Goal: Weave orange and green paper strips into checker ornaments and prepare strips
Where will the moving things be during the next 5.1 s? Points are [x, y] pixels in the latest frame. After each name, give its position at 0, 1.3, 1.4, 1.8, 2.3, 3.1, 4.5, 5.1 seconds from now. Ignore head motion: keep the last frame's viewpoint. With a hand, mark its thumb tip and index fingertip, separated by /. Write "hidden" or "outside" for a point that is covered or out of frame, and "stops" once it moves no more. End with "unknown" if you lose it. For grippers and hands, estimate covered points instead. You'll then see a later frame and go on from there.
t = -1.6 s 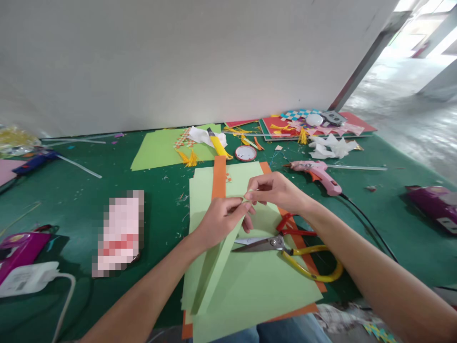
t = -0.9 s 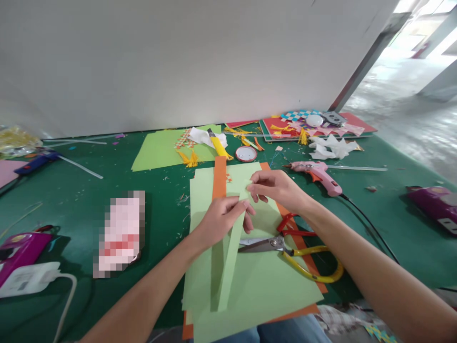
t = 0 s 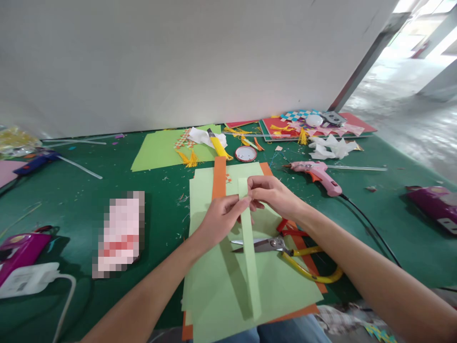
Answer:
light green paper strip: [248, 242] [245, 208] [242, 206] [237, 196] [226, 183] [213, 170] [245, 245] [244, 252]
left hand: [249, 197]/[251, 215] [233, 185]/[228, 200] [230, 182]/[224, 198] [238, 189]/[235, 201] [237, 188]/[235, 204] [236, 185]/[234, 201] [245, 200]/[241, 211] [247, 199]/[242, 210]

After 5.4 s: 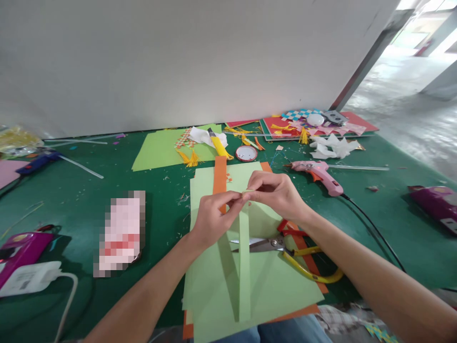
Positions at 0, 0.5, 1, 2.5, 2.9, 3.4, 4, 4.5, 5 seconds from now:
light green paper strip: [244, 252] [242, 254] [241, 257] [236, 256] [232, 250] [234, 243] [232, 241] [239, 237] [236, 238]
left hand: [245, 200]/[245, 208] [240, 201]/[245, 204] [242, 203]/[245, 205] [246, 199]/[233, 211] [246, 197]/[239, 209] [245, 198]/[242, 209] [246, 201]/[241, 213] [250, 201]/[252, 211] [245, 195]/[259, 214]
right hand: [245, 198]/[251, 199] [243, 207]/[242, 206] [242, 208]/[241, 206] [244, 193]/[249, 197] [246, 190]/[250, 196] [241, 192]/[253, 195] [243, 190]/[252, 194] [244, 196]/[250, 199] [246, 197]/[253, 202]

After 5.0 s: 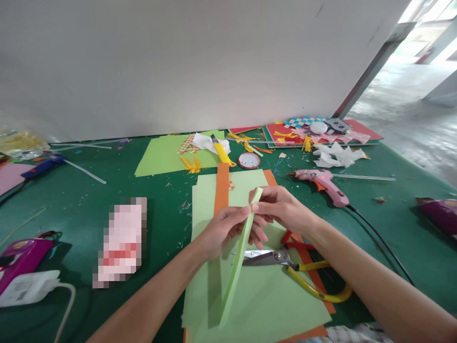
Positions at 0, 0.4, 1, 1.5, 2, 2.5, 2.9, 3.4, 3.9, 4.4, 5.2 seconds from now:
light green paper strip: [241, 252] [240, 252] [248, 259] [244, 256] [235, 253] [234, 253] [236, 255] [237, 254] [238, 256] [237, 251] [237, 251]
left hand: [249, 207]/[264, 227] [252, 211]/[265, 227] [259, 221]/[264, 229] [257, 218]/[264, 226] [253, 213]/[262, 225] stops
right hand: [250, 209]/[258, 215] [250, 209]/[259, 215] [248, 209]/[256, 214] [247, 208]/[257, 216] [249, 208]/[257, 214] [253, 196]/[257, 213] [254, 197]/[260, 211] [254, 196]/[259, 205] [253, 195]/[261, 205] [251, 204]/[257, 210] [262, 183]/[265, 194]

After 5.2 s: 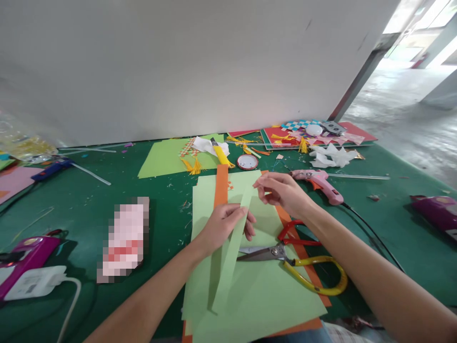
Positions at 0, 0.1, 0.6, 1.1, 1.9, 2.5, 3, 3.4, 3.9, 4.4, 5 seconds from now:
light green paper strip: [234, 245] [233, 245] [237, 232] [239, 222] [244, 220] [244, 219] [239, 220] [239, 222] [241, 219] [248, 204] [249, 206]
left hand: [249, 208]/[253, 225] [248, 207]/[253, 223] [249, 207]/[253, 220] [251, 208]/[254, 222] [248, 201]/[258, 218] [252, 207]/[258, 224] [248, 209]/[256, 221] [250, 211]/[257, 225] [249, 207]/[258, 217] [251, 207]/[258, 219] [247, 201]/[262, 216]
right hand: [258, 181]/[261, 191] [250, 196]/[257, 203] [246, 203]/[253, 207] [249, 198]/[258, 203] [251, 202]/[252, 207] [250, 204]/[255, 209] [254, 195]/[259, 201] [267, 171]/[274, 180] [248, 199]/[257, 206] [246, 202]/[253, 210] [249, 203]/[252, 210]

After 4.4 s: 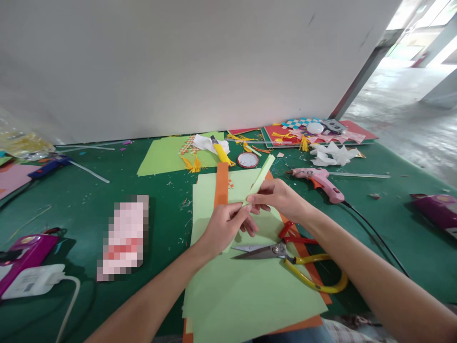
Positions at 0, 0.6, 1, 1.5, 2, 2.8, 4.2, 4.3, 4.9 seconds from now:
light green paper strip: [249, 202] [250, 205] [250, 207] [250, 203] [251, 207] [254, 191] [257, 189] [257, 190] [258, 183]
left hand: [252, 205]/[259, 217] [248, 199]/[264, 214] [251, 205]/[264, 215] [250, 205]/[261, 216] [253, 208]/[258, 235] [251, 204]/[260, 215] [252, 203]/[265, 214] [254, 206]/[265, 214] [253, 206]/[262, 218]
right hand: [247, 200]/[254, 208] [251, 202]/[253, 208] [249, 202]/[257, 209] [253, 195]/[258, 202] [268, 171]/[272, 181] [255, 188]/[262, 198] [251, 200]/[257, 207] [251, 200]/[259, 207] [249, 199]/[260, 205]

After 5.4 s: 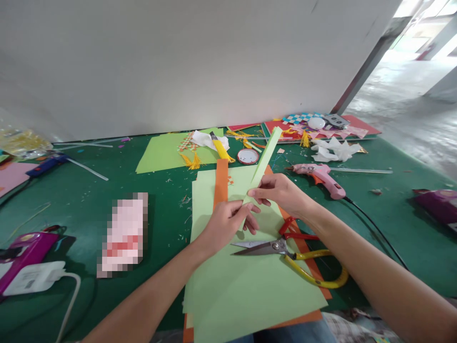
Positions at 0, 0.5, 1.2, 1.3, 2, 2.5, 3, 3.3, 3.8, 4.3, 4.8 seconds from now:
light green paper strip: [258, 177] [255, 177] [257, 178] [258, 178] [260, 175] [260, 174] [259, 170] [262, 165] stops
left hand: [253, 204]/[258, 218] [252, 204]/[262, 212] [250, 198]/[266, 207] [251, 199]/[265, 207] [256, 208]/[255, 227] [254, 208]/[255, 224] [254, 206]/[255, 217] stops
right hand: [248, 194]/[258, 200] [246, 200]/[254, 206] [248, 197]/[258, 202] [248, 197]/[258, 202] [251, 193]/[260, 198] [250, 192]/[261, 197] [245, 203]/[251, 207] [248, 202]/[252, 207] [247, 203]/[254, 207] stops

